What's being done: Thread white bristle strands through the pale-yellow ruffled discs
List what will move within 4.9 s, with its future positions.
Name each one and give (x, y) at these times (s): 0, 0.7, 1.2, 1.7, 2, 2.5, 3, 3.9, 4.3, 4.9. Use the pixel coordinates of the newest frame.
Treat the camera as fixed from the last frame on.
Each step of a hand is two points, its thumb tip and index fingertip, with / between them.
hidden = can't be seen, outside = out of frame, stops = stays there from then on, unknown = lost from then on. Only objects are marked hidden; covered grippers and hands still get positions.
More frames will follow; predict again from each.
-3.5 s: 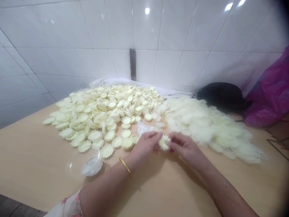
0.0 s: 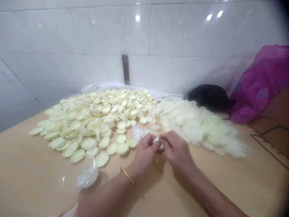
left hand: (163, 143)/(160, 143) (161, 144)/(157, 147) (160, 142)/(154, 143) (158, 140)/(154, 141) (160, 145)/(155, 145) (158, 140)/(152, 142) (160, 143)/(157, 139) (159, 144)/(153, 144) (158, 144)/(155, 143) (156, 134)/(157, 141)

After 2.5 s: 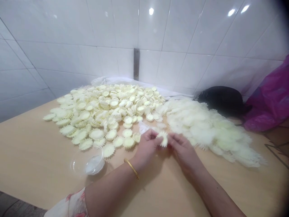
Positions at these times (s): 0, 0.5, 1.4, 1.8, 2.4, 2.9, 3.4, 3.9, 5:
left hand: (166, 138)/(159, 139) (167, 141)/(165, 137) (167, 142)/(160, 141) (165, 141)/(162, 140) (164, 131)/(165, 138) (166, 144)/(164, 142) (167, 144)/(164, 141) (166, 142)/(161, 138) (168, 143)/(161, 134)
right hand: (169, 135)/(166, 140) (169, 135)/(167, 142) (170, 136)/(169, 140) (167, 141)/(164, 137) (167, 139)/(164, 141) (167, 140)/(166, 142) (170, 135)/(167, 146) (166, 139)/(163, 139) (172, 135)/(173, 142)

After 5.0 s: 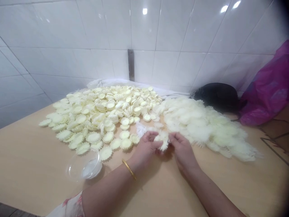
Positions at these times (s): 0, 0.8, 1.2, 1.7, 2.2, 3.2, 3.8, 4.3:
pale-yellow ruffled disc stack: (162, 141) (165, 140) (163, 142) (162, 143) (155, 142) (158, 141) (159, 146) (160, 144)
left hand: (164, 142)/(158, 134) (164, 138)/(162, 142) (163, 139)/(161, 143) (166, 140)/(162, 143) (161, 137)/(158, 141) (162, 140)/(161, 135) (161, 133)/(159, 141) (163, 135)/(160, 139)
right hand: (168, 134)/(170, 141) (169, 132)/(167, 138) (165, 136)/(168, 143) (165, 135)/(170, 143) (175, 127)/(177, 139) (182, 128)/(182, 126) (162, 141)/(163, 143) (167, 134)/(166, 142)

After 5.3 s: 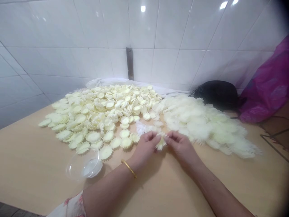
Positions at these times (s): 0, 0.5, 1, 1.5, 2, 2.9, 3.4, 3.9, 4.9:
left hand: (163, 136)/(161, 142) (163, 132)/(162, 137) (162, 134)/(161, 136) (164, 135)/(165, 135) (168, 141)/(165, 135) (161, 145)/(164, 130) (164, 136)/(162, 141) (166, 139)/(158, 144) (161, 132)/(157, 140)
right hand: (164, 136)/(166, 142) (162, 141)/(167, 146) (166, 137)/(169, 142) (171, 134)/(174, 141) (168, 136)/(171, 141) (178, 126)/(180, 133) (169, 131)/(172, 138) (166, 135)/(166, 140) (186, 123)/(188, 123)

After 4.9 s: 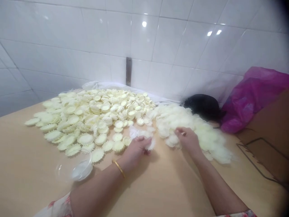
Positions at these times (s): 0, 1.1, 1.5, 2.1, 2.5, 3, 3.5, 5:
pale-yellow ruffled disc stack: (149, 143) (151, 146) (152, 149) (153, 145) (154, 149) (151, 148) (153, 149) (152, 151)
left hand: (153, 138)/(148, 144) (155, 147)/(153, 138) (156, 143)/(152, 146) (156, 144)/(154, 144) (157, 148)/(154, 144) (154, 144)/(154, 141) (154, 138)/(156, 147) (155, 139)/(152, 148)
right hand: (176, 130)/(177, 131) (165, 137)/(162, 137) (156, 144)/(154, 145) (160, 138)/(160, 150) (158, 140)/(159, 147) (171, 130)/(173, 138) (163, 147)/(162, 148) (157, 144)/(157, 149)

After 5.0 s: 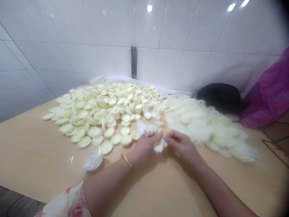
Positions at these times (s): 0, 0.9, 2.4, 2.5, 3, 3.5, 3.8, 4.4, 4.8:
pale-yellow ruffled disc stack: (160, 145) (160, 143) (159, 142) (159, 143) (158, 141) (159, 139) (159, 140) (161, 142) (161, 142)
left hand: (164, 133)/(160, 141) (164, 139)/(161, 141) (164, 137)/(160, 139) (164, 137)/(160, 138) (161, 135)/(158, 140) (163, 135)/(160, 137) (163, 134)/(162, 136) (167, 138)/(163, 141) (165, 138)/(160, 142)
right hand: (165, 137)/(166, 142) (166, 137)/(167, 144) (171, 134)/(171, 139) (173, 132)/(173, 137) (185, 128)/(184, 132) (189, 126)/(185, 125) (168, 142)/(163, 133) (169, 133)/(169, 140) (164, 139)/(166, 141)

